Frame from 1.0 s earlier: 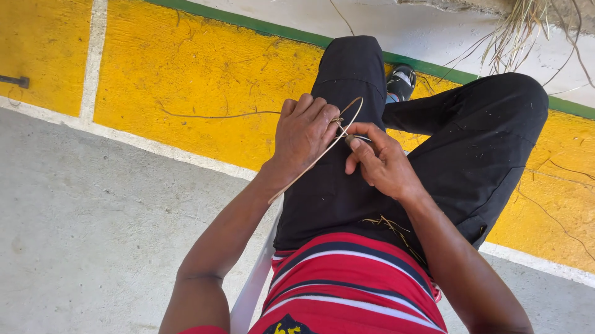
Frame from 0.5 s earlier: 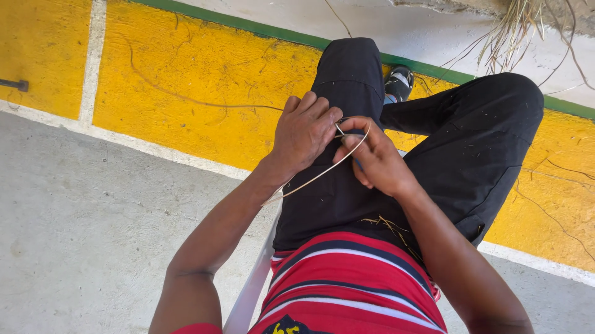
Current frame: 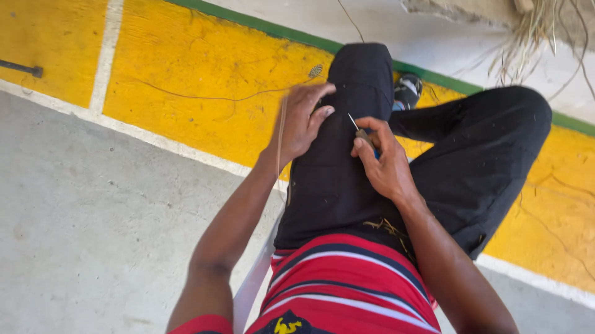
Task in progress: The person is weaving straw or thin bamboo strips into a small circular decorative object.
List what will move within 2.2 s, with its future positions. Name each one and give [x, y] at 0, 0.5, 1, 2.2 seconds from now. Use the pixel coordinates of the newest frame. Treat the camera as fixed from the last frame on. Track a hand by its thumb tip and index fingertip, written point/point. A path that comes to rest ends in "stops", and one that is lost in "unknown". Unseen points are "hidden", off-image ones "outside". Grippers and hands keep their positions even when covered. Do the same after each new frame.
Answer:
small woven straw disc with long trailing strands: [315, 71] [285, 177] [275, 134] [363, 150]
small wooden-handled awl: [362, 135] [409, 128] [353, 117] [396, 145]
left hand: [329, 114]/[329, 88] [269, 159]/[255, 155] [349, 57]/[338, 48] outside
right hand: [356, 145]/[358, 127] [396, 132]/[403, 114] [330, 126]/[331, 122] [373, 146]/[373, 142]

